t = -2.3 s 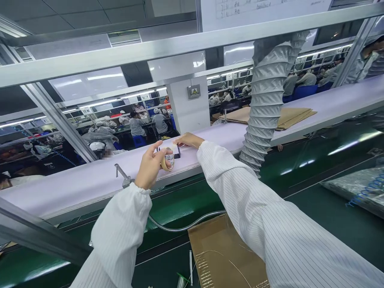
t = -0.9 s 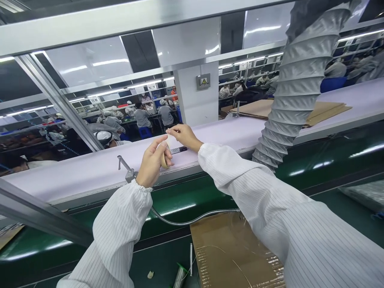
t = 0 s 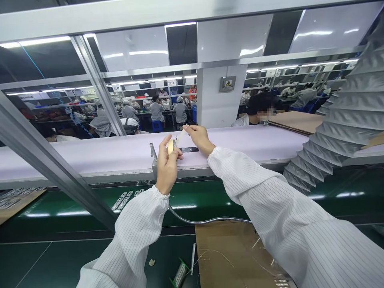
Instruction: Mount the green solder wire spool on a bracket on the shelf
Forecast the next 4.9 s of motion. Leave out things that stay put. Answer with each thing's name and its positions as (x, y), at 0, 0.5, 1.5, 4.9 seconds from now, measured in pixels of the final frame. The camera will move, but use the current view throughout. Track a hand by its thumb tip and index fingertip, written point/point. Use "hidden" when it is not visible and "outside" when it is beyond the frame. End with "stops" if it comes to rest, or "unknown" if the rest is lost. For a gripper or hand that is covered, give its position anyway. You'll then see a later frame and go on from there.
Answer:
roll of cream masking tape: (172, 148) (177, 149) (189, 155) (182, 157)
left hand: (177, 148)/(172, 135) (182, 152)/(178, 137) (198, 144)/(196, 141) (194, 155)/(192, 155)
right hand: (183, 125)/(185, 133) (186, 126)/(188, 133) (190, 143)/(195, 143) (198, 129)/(199, 127)

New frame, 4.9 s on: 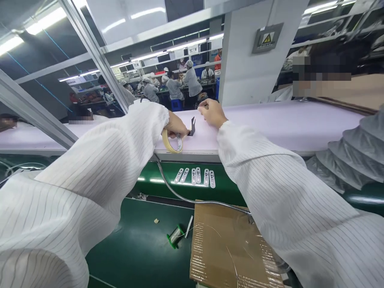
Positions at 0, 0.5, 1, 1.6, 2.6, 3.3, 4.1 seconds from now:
roll of cream masking tape: (172, 140) (172, 140) (172, 139) (177, 140) hidden (176, 148) (177, 150)
right hand: (198, 108)/(200, 106) (189, 118)/(185, 118) (184, 127)/(193, 128) (189, 110)/(192, 123) (190, 126)/(190, 126) (189, 128)/(190, 124) (186, 131)/(188, 121)

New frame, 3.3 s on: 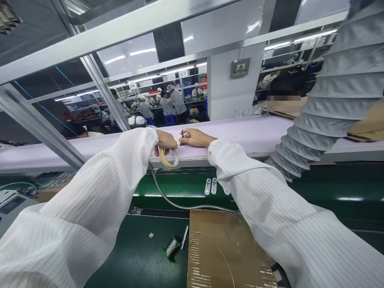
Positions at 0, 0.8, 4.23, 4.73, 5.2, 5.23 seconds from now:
black U-shaped metal bracket: (182, 138) (183, 136) hidden (169, 144) stops

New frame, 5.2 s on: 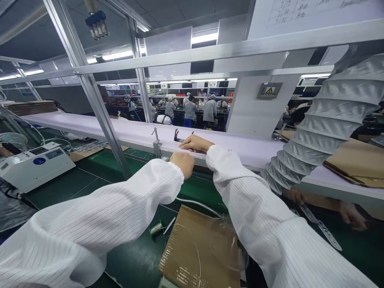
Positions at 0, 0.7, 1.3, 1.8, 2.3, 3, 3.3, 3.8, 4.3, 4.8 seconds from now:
roll of cream masking tape: hidden (143, 238) (154, 200) (162, 204) (164, 181) (167, 156) (168, 153) (170, 150) stops
left hand: (191, 171)/(190, 171) (155, 219)/(153, 224) (154, 193)/(160, 192) (157, 211)/(165, 197) (161, 177)/(167, 170) (168, 155)/(168, 145) (168, 152)/(169, 144) (171, 149)/(172, 142) (173, 147)/(173, 141) (173, 146)/(174, 141)
right hand: (183, 148)/(180, 150) (188, 147)/(186, 146) (156, 197)/(158, 197) (170, 192)/(169, 197) (179, 141)/(180, 146) (185, 130)/(187, 130) (183, 133)/(188, 135) (186, 133)/(191, 135) (187, 133)/(190, 135) (188, 135)/(191, 132)

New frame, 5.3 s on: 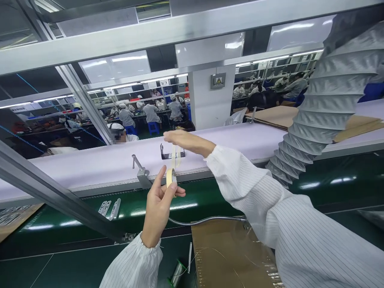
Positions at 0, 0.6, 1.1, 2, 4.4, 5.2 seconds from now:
roll of cream masking tape: (171, 180) (173, 181) (172, 183) (170, 183) (169, 177) (160, 257)
left hand: (176, 180)/(165, 166) (177, 183)/(166, 168) (165, 173)/(162, 166) (178, 169)/(172, 167) (188, 163)/(171, 175) (172, 229)/(169, 237)

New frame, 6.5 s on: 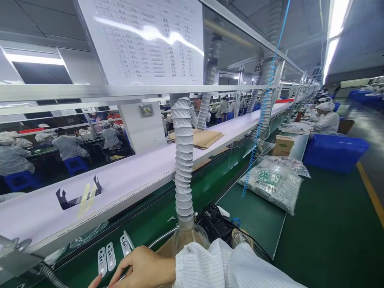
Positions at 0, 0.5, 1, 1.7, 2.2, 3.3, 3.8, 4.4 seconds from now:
right hand: outside (117, 277)/(120, 277) (116, 275)/(117, 279) (124, 287)/(127, 278) outside outside outside outside

